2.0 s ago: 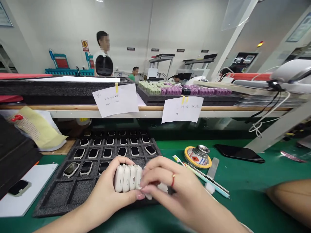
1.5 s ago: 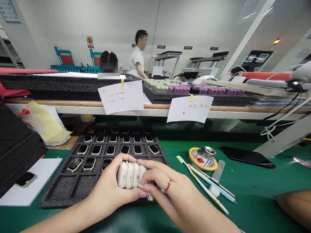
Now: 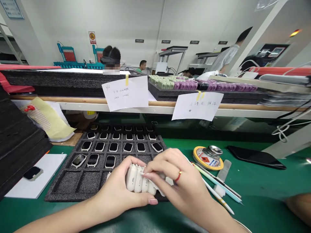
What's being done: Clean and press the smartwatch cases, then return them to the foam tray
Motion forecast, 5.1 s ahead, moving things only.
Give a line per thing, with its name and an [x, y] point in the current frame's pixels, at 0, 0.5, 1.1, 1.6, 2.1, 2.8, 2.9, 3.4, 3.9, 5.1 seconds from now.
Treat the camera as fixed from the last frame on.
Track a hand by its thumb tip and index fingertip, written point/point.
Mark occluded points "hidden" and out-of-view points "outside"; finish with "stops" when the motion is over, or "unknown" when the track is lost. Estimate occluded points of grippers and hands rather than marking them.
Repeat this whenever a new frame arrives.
stack of white smartwatch cases: [140, 180] [141, 181] [147, 189] [148, 193] [144, 193] [141, 195] [142, 195] [147, 192] [149, 186] [121, 196]
white cleaning cloth: [146, 173] [188, 174] [194, 180] stops
left hand: [158, 200]/[143, 170] [158, 204]/[142, 163] [149, 191]/[152, 169] [153, 185]/[152, 166] [156, 199]/[151, 169] [153, 204]/[151, 171] [153, 204]/[153, 172] [151, 211]/[153, 170] [160, 218]/[133, 146] [116, 185]/[132, 181]
right hand: [149, 166]/[147, 171] [180, 158]/[175, 150] [135, 199]/[139, 151] [138, 202]/[142, 153] [137, 199]/[141, 156] [169, 166]/[151, 141] [167, 165]/[145, 143] [128, 220]/[134, 152] [134, 200]/[149, 144] [151, 177]/[151, 182]

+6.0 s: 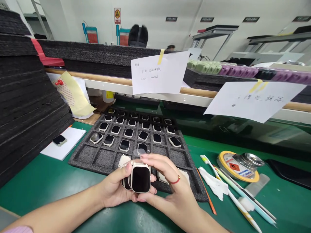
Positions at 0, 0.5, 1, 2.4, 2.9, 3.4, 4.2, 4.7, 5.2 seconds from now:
stack of white smartwatch cases: [137, 178] [137, 178] [138, 179] [129, 184] [128, 184] [137, 180] [134, 177] [134, 180] [131, 181]
white smartwatch case: hidden hidden hidden [142, 182] [142, 183] [166, 145] [158, 152] stops
clear protective film: [139, 153] [156, 140] hidden hidden hidden hidden hidden hidden hidden
clear protective film: hidden hidden hidden hidden hidden hidden hidden [159, 172] [137, 156]
left hand: [132, 160]/[148, 167] [131, 161]/[148, 164] [132, 166]/[146, 166] [134, 165]/[151, 177] [135, 163]/[150, 170] [143, 170]/[148, 169] [138, 160]/[148, 176] [137, 159]/[151, 174] [136, 162]/[150, 173]
right hand: [137, 195]/[143, 161] [160, 182]/[167, 151] unknown

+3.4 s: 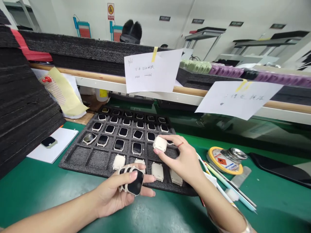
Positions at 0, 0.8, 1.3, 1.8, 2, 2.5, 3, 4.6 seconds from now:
stack of white smartwatch cases: [131, 181] [129, 178] [129, 180] [125, 182] [124, 183] [124, 185] [125, 182] [129, 180]
white smartwatch case: [160, 144] [153, 151] stops
white smartwatch case: hidden [136, 176] [136, 179] [134, 180] [133, 182] [134, 184] [134, 181] [136, 182]
orange plastic stick: [202, 201] [202, 201] [202, 201] [202, 201] [202, 201] [202, 201] hidden [257, 153]
clear protective film: hidden hidden [154, 172] [131, 156] [130, 158] [131, 157] [132, 195] [132, 200]
left hand: [137, 170]/[143, 168] [132, 160]/[142, 176] [132, 160]/[145, 174] [130, 163]/[145, 173] [130, 164]/[144, 175] [128, 163]/[144, 177] [130, 163]/[142, 174] [143, 179]/[141, 172]
right hand: [155, 150]/[158, 140] [139, 184]/[142, 185] [158, 166]/[160, 175] [133, 197]/[136, 163] [133, 195]/[135, 166] [136, 195]/[135, 164] [152, 219]/[135, 211] [247, 151]/[245, 154]

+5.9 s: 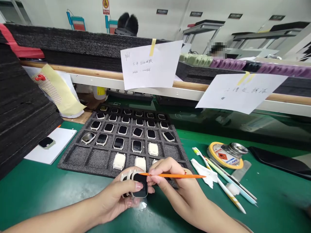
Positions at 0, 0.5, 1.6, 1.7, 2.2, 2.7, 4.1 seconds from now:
orange plastic stick: [173, 175] [173, 173] [176, 172] [189, 182] [197, 152] [200, 170] [200, 170]
left hand: [145, 185]/[143, 178] [144, 183]/[143, 179] [146, 186]/[145, 180] [147, 187]/[145, 180] [145, 190]/[144, 181] [141, 179]/[144, 178] [138, 172]/[146, 180]
right hand: [155, 175]/[152, 178] [154, 174]/[153, 179] [159, 170]/[155, 172] [165, 170]/[151, 169] [194, 149]/[189, 153] [167, 179]/[163, 179] [134, 204]/[134, 174]

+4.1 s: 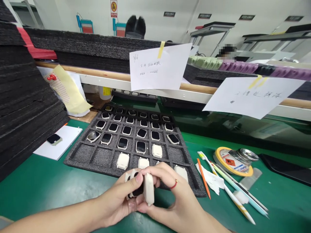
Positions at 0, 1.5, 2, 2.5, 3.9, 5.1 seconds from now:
stack of white smartwatch cases: [135, 184] [138, 189] hidden hidden [126, 183] [124, 179]
white smartwatch case: [149, 188] [175, 150] hidden hidden [176, 154] [176, 154]
left hand: [143, 172]/[150, 180] [153, 185]/[149, 187] unknown
right hand: [138, 203]/[139, 173] [178, 153]/[173, 141] [159, 155]/[160, 137] [158, 155]/[159, 138] [136, 191]/[142, 191] [135, 188]/[136, 161]

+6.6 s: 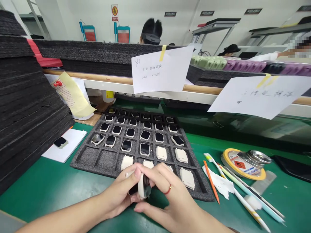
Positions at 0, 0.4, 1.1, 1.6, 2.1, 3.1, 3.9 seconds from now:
stack of white smartwatch cases: [132, 184] [130, 188] [147, 222] [146, 221] [142, 182] stops
white smartwatch case: [144, 185] [143, 185] [131, 159] [106, 161] stops
left hand: [142, 168]/[148, 180] [137, 162]/[151, 179] outside [166, 208]/[160, 232] [139, 162]/[150, 179] [133, 161]/[153, 174] [136, 162]/[153, 174]
right hand: [138, 200]/[137, 167] [142, 197]/[141, 169] [131, 166]/[129, 152] [115, 160]/[113, 151] [142, 196]/[147, 189] [140, 197]/[142, 167] [175, 210]/[151, 198]

